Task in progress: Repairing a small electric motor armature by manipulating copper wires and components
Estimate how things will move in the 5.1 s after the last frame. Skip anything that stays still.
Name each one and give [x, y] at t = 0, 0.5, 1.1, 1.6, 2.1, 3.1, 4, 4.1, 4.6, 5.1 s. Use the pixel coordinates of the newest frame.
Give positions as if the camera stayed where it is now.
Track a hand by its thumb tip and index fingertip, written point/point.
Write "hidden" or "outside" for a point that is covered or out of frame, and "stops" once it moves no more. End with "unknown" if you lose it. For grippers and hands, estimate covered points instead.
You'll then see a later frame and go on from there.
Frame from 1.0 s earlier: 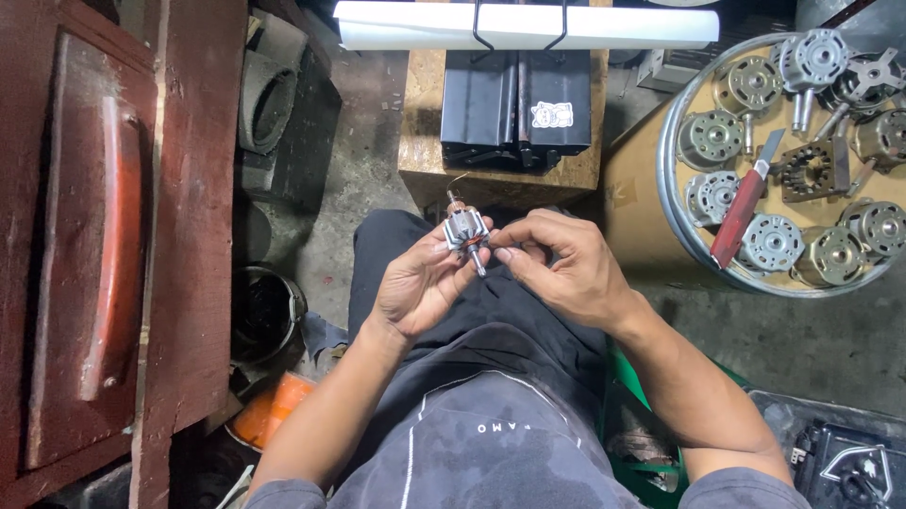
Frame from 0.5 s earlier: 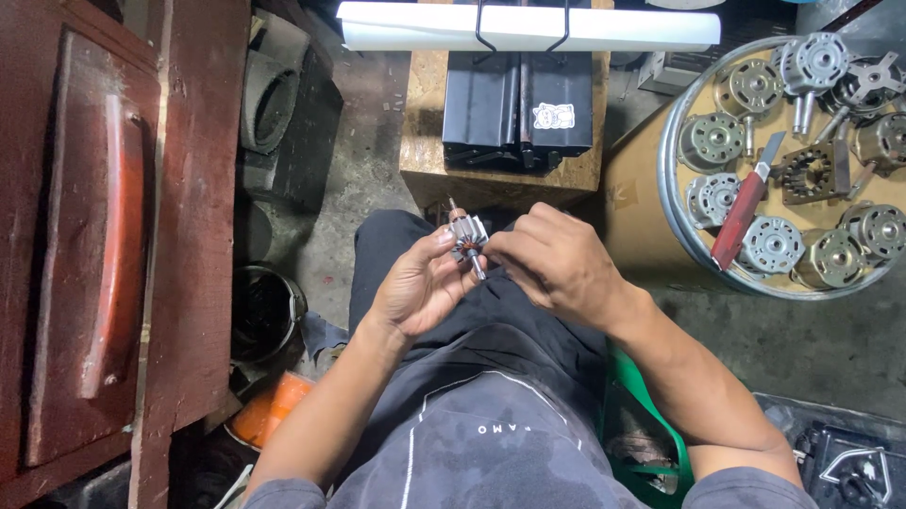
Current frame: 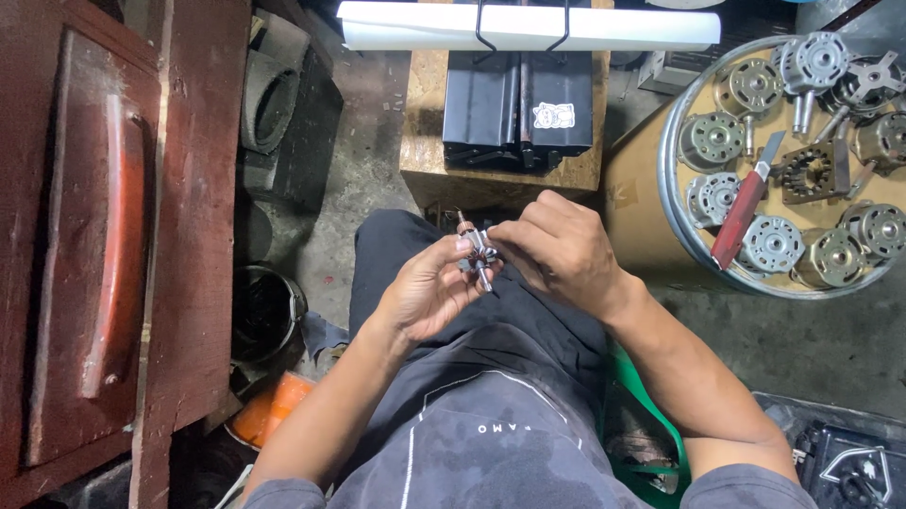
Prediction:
small motor armature with copper windings: [476, 247] [483, 256] [484, 257] [482, 260] [466, 239] [464, 230] [474, 243] [474, 245] [479, 251] [483, 259]
left hand: [469, 241]/[466, 242] [485, 264]/[480, 233] [474, 277]/[478, 228] [471, 279]/[478, 230] [450, 257]/[467, 211] [446, 246]/[461, 208] [469, 241]/[467, 232] [472, 242]/[468, 235] [478, 249]/[471, 236] [473, 273]/[478, 231]
right hand: [492, 235]/[493, 233] [497, 229]/[502, 229] [505, 227]/[520, 233] [509, 231]/[524, 238] [507, 247]/[506, 249] [505, 252]/[495, 249] [495, 240]/[494, 238] [494, 239]/[496, 236] [499, 232]/[498, 230] [500, 243]/[504, 234]

